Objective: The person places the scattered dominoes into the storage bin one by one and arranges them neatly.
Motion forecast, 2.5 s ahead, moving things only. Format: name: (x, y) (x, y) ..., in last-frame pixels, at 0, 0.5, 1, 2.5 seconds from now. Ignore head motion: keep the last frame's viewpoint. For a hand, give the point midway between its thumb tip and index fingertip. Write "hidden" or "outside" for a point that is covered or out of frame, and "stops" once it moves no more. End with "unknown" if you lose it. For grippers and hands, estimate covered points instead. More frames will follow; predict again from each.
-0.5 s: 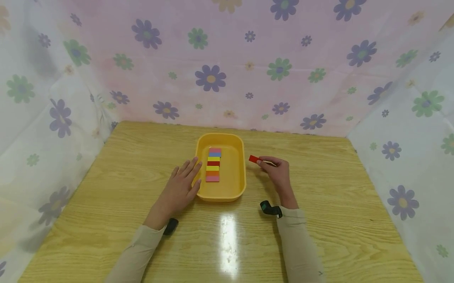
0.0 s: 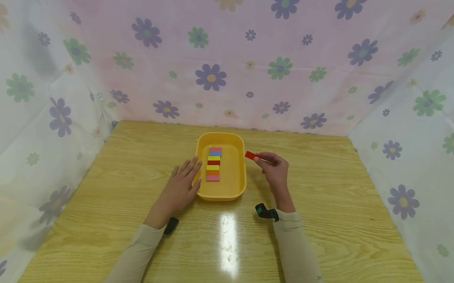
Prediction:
red domino: (251, 156) (235, 160) (217, 173) hidden
right hand: (252, 156) (237, 159) (214, 169) unknown

